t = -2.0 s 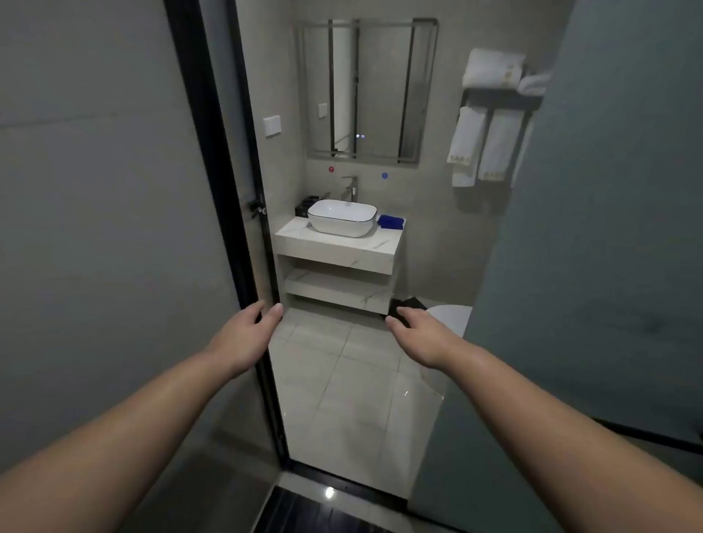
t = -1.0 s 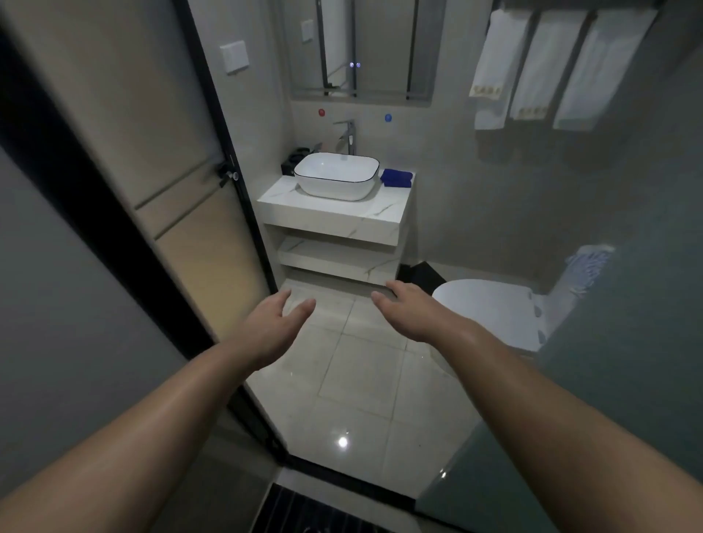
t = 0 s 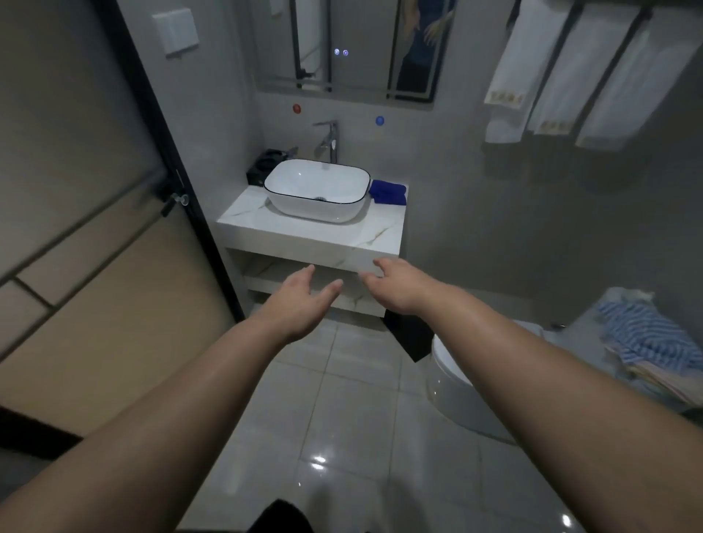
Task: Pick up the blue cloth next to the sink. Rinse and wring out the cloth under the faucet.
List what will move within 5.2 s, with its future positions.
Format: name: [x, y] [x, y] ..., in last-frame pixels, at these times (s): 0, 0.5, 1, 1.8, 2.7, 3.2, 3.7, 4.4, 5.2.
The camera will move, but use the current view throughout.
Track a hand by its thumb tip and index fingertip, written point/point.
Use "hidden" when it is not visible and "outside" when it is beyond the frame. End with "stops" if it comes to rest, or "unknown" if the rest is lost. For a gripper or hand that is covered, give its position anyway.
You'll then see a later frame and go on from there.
blue cloth: [389, 192] [389, 192] [389, 192] [389, 192] [388, 190] [383, 164] [355, 98] [323, 151] [330, 173]
left hand: [341, 280]/[312, 262] [365, 221]/[344, 216] [344, 152]/[330, 151] [308, 138]/[299, 144] [339, 145]/[333, 146] [341, 153]/[340, 157] [340, 134]/[345, 132] [312, 139]/[314, 140] [315, 161]/[315, 163]
right hand: [362, 271]/[377, 258] [367, 206]/[379, 203] [358, 158]/[366, 160] [324, 136]/[334, 138] [374, 195]/[382, 196] [396, 152]/[391, 156] [352, 54]/[351, 68] [352, 170]/[371, 168] [350, 172]/[373, 174]

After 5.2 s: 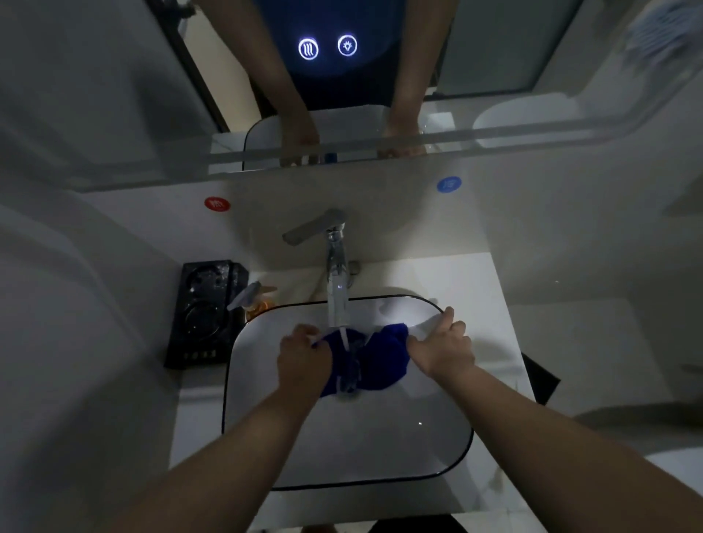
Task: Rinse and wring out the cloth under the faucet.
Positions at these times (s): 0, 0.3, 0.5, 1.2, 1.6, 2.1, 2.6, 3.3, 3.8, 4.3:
blue cloth: [365, 358] [373, 358] [376, 360] [349, 391] [329, 375] [356, 349] [336, 359] [335, 357] [340, 367] [352, 372]
left hand: [319, 338]/[317, 330] [359, 350]/[327, 336] [346, 352]/[334, 348] [357, 363]/[348, 348] [309, 362]/[318, 375] [324, 360]/[328, 357] [352, 379]/[313, 349] [340, 379]/[308, 342] [335, 379]/[326, 363] [290, 225]/[300, 244]
right hand: [406, 331]/[451, 308] [408, 341]/[453, 306] [412, 344]/[453, 306] [353, 339]/[355, 352] [340, 346]/[343, 335] [374, 328]/[376, 336] [360, 370]/[365, 371] [358, 369]/[367, 353] [357, 360]/[360, 346] [392, 368]/[399, 377]

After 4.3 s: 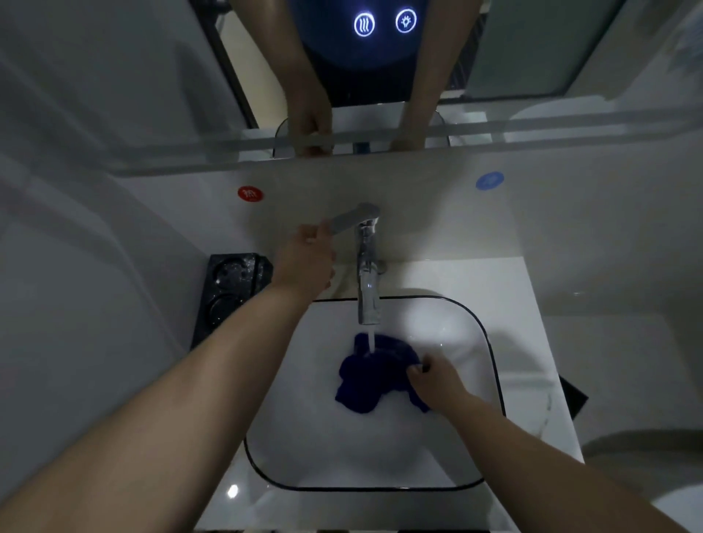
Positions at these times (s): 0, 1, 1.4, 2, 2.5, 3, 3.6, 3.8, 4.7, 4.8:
blue cloth: [376, 374] [382, 396] [408, 357] [390, 375] [378, 375] [369, 399] [369, 406] [375, 398] [406, 406] [398, 404]
left hand: [324, 216]/[333, 236] [404, 446]/[392, 369] [404, 394]/[397, 371] [379, 371]/[391, 379] [402, 395]/[404, 385] [388, 428]/[377, 425] [373, 432]/[363, 425] [388, 416]/[375, 409] [429, 428]/[426, 424] [409, 424]/[412, 428]
right hand: [419, 372]/[426, 381] [355, 366]/[377, 363] [423, 315]/[422, 313] [423, 326]/[429, 322] [410, 409]/[372, 396] [397, 405]/[373, 341] [389, 424]/[390, 406] [401, 423]/[394, 404] [393, 352]/[391, 361] [393, 354]/[391, 366]

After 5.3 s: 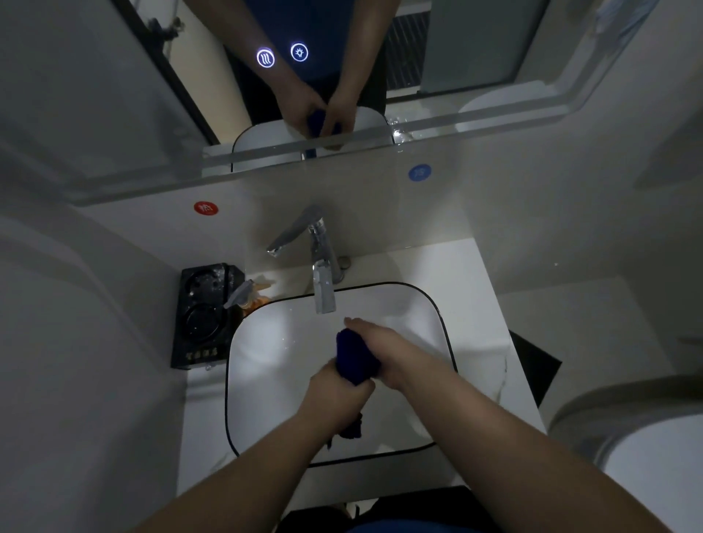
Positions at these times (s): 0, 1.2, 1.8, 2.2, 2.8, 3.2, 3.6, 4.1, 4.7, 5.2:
blue cloth: [354, 365] [370, 363] [363, 354] [367, 344] [378, 360] [376, 359] [386, 358] [387, 361] [381, 348] [373, 354]
left hand: [368, 382]/[359, 378] [376, 365]/[378, 378] [376, 352]/[369, 355] unknown
right hand: [345, 321]/[345, 337] [374, 312]/[366, 329] [380, 302]/[362, 327] [369, 295]/[341, 284] [370, 325]/[356, 318] [373, 328]/[364, 321] [378, 311]/[359, 330] [363, 287]/[338, 274] [371, 309]/[356, 312] [379, 322]/[383, 322]

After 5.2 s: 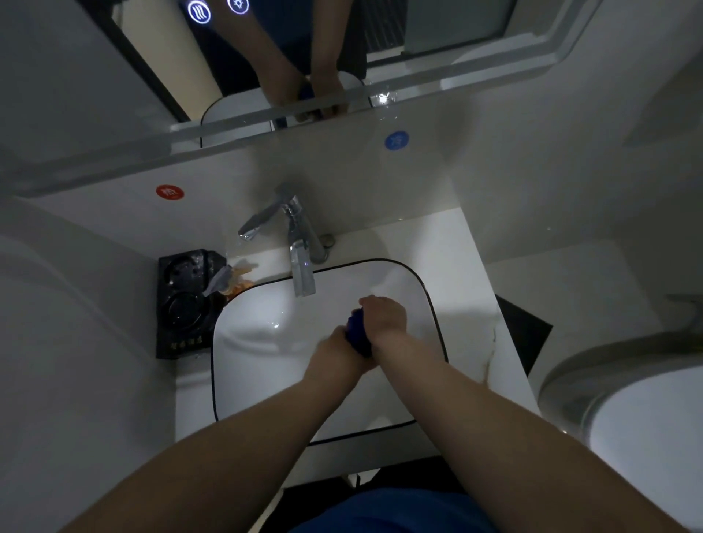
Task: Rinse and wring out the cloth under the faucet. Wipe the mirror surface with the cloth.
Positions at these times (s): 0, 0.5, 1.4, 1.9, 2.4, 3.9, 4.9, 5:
blue cloth: [358, 334] [352, 337] [307, 334] outside outside hidden hidden hidden
left hand: [375, 354]/[358, 348] [369, 366]/[346, 345] [205, 342]/[225, 326] [171, 422]/[147, 331] [136, 501]/[233, 422] unknown
right hand: [362, 301]/[367, 301] [355, 285]/[353, 307] [362, 306]/[357, 320] [201, 415]/[196, 423] [247, 358]/[172, 310] unknown

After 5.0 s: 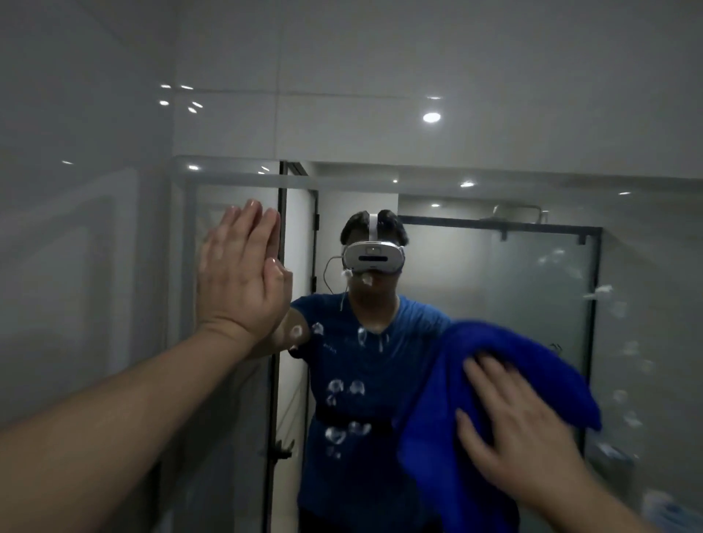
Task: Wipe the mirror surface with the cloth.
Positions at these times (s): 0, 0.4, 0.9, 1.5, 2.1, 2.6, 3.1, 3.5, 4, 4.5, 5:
blue cloth: [483, 412] [369, 217] [323, 454] [352, 222] [344, 423] [456, 195] [415, 338] [612, 260] [620, 492] [630, 242] [591, 449]
left hand: [273, 260]/[266, 210] [268, 259]/[266, 208] [269, 261]/[264, 206] [262, 254]/[258, 208] [261, 261]/[265, 224] [266, 269]/[264, 227] [265, 269]/[260, 229] [312, 272]/[313, 230] [531, 300]/[537, 247] [532, 292]/[526, 243] [538, 379]/[560, 326]
right hand: [463, 417]/[469, 368] [355, 191]/[381, 150] [296, 495]/[292, 432] [341, 205]/[366, 159] [334, 468]/[310, 418] [454, 174]/[481, 141] [425, 314]/[422, 266] [586, 249]/[630, 210] [594, 491]/[623, 443] [612, 223]/[622, 193] [570, 444]/[588, 397]

